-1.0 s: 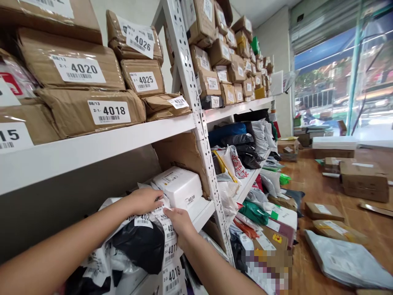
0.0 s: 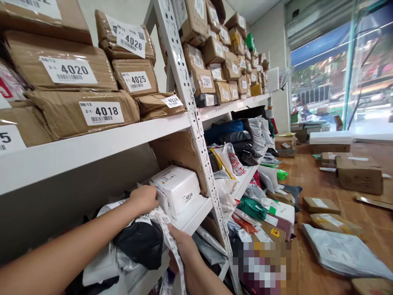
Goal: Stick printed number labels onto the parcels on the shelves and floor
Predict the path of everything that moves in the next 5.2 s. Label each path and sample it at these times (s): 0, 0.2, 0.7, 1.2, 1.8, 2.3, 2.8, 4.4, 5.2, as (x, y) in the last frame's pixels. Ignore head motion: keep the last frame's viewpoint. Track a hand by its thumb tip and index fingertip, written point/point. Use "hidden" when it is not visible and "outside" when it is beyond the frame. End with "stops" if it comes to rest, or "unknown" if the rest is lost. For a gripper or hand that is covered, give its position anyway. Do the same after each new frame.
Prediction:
strip of printed number labels: (176, 258) (192, 262) (170, 249) (170, 239) (170, 241) (169, 239) (195, 251) (174, 226) (172, 228)
number label 4025: (165, 220) (180, 230) (161, 226) (163, 215) (159, 205) (159, 206) (158, 202) hidden hidden
number label 4026: hidden (188, 248) (167, 244) (166, 229) (164, 218) (176, 228) (189, 240) (171, 220) (167, 212)
left hand: (156, 202)/(156, 197) (158, 201)/(164, 196) (158, 205)/(162, 200) (159, 199)/(153, 212) (162, 200)/(158, 205) (158, 202)/(159, 204) (157, 193)/(161, 196) (150, 206)/(156, 213) (147, 209)/(154, 216)
right hand: (170, 222)/(169, 239) (187, 232)/(188, 242) (168, 225)/(167, 228) (169, 212)/(170, 218) (160, 201)/(163, 213) (163, 207)/(163, 214) (189, 226)/(188, 241) (178, 213)/(179, 224) unknown

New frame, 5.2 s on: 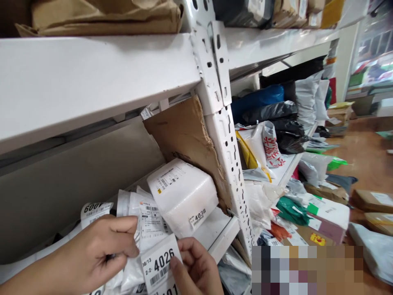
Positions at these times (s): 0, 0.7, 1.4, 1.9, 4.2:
number label 4026: (157, 257) (152, 243) (151, 228) hidden hidden
left hand: (124, 247)/(135, 262) (156, 239)/(149, 237) (154, 232)/(153, 224) unknown

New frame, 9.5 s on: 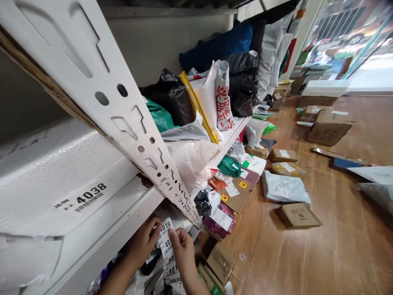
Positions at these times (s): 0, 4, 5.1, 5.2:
strip of printed number labels: (170, 261) hidden outside outside

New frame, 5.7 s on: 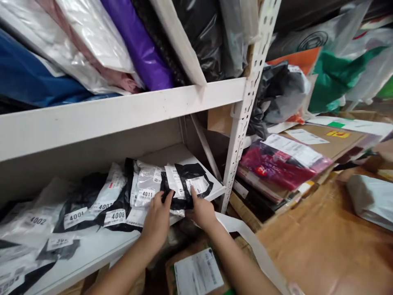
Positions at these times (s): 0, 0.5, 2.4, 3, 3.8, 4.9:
strip of printed number labels: (249, 238) (253, 250) (165, 246) (176, 258) (183, 258) (181, 249)
left hand: (163, 211)/(172, 193) (172, 188)/(177, 192) (170, 198)/(170, 197) (165, 202)/(168, 195) (168, 206)/(165, 208) (165, 205)/(171, 202)
right hand: (191, 213)/(193, 186) (198, 199)/(193, 192) (171, 203)/(170, 212) (182, 223)/(182, 232) (181, 218)/(183, 220) (181, 206)/(183, 199)

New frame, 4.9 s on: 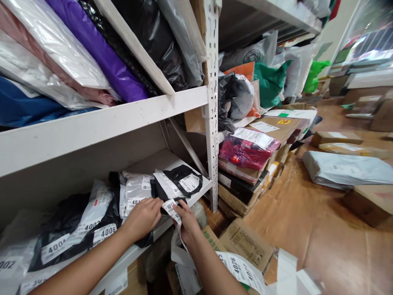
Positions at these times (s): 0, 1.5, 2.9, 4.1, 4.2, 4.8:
strip of printed number labels: (179, 246) (185, 253) (168, 241) (189, 241) (182, 234) (180, 233)
left hand: (157, 209)/(164, 205) (158, 199)/(156, 184) (164, 196)/(164, 196) (170, 198)/(170, 203) (170, 200)/(174, 201) (174, 195)/(173, 194)
right hand: (173, 205)/(175, 199) (177, 215)/(178, 223) (167, 200)/(169, 208) (177, 208)/(177, 203) (175, 200)/(175, 203) (177, 198)/(179, 206)

